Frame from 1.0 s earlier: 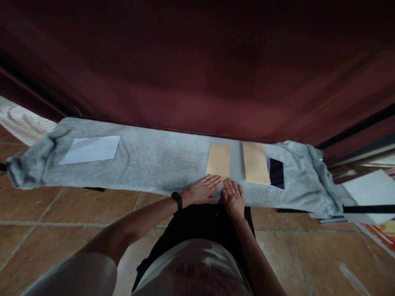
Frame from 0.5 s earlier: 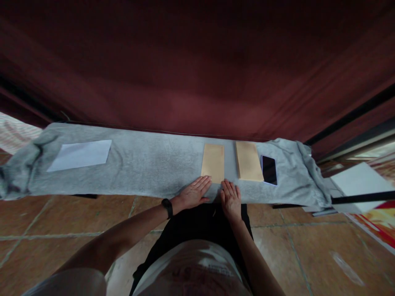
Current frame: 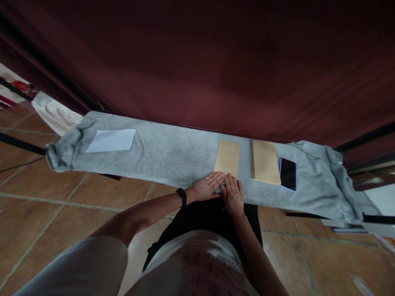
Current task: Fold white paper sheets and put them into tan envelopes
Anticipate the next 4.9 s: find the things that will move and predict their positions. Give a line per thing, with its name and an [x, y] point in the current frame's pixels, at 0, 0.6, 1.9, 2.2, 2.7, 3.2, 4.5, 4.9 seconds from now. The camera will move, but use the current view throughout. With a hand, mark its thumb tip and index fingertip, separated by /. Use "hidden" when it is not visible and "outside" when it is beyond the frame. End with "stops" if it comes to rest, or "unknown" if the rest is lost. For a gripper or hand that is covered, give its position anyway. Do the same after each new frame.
left hand: [221, 197]/[224, 179] [218, 197]/[219, 180] [224, 181]/[226, 173] [230, 171]/[233, 162] [238, 164]/[239, 154] [235, 174]/[239, 166] [229, 198]/[236, 186] [227, 198]/[236, 185]
right hand: [223, 188]/[225, 177] [234, 190]/[234, 180] [236, 177]/[237, 172] [235, 175]/[237, 173] [236, 177]/[236, 173] [235, 179]/[236, 176] [226, 165]/[228, 156] [228, 160]/[231, 151]

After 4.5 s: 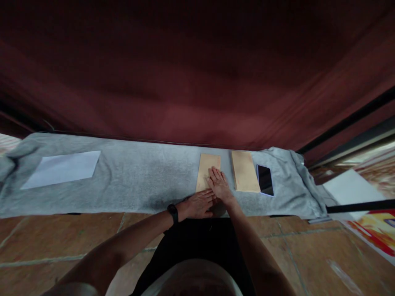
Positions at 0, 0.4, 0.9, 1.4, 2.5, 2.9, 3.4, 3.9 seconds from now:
tan envelope: [209, 173] [208, 173] [210, 174] [209, 174] [239, 165] [248, 170] [245, 171] [245, 171]
left hand: [215, 216]/[220, 201] [213, 217]/[221, 201] [203, 206]/[204, 195] unknown
right hand: [209, 180]/[210, 171] [210, 174]/[212, 165] [214, 192]/[218, 181] [216, 194]/[220, 184] [242, 186]/[241, 191] [249, 186]/[252, 194] [249, 188]/[248, 193] [248, 192]/[247, 194]

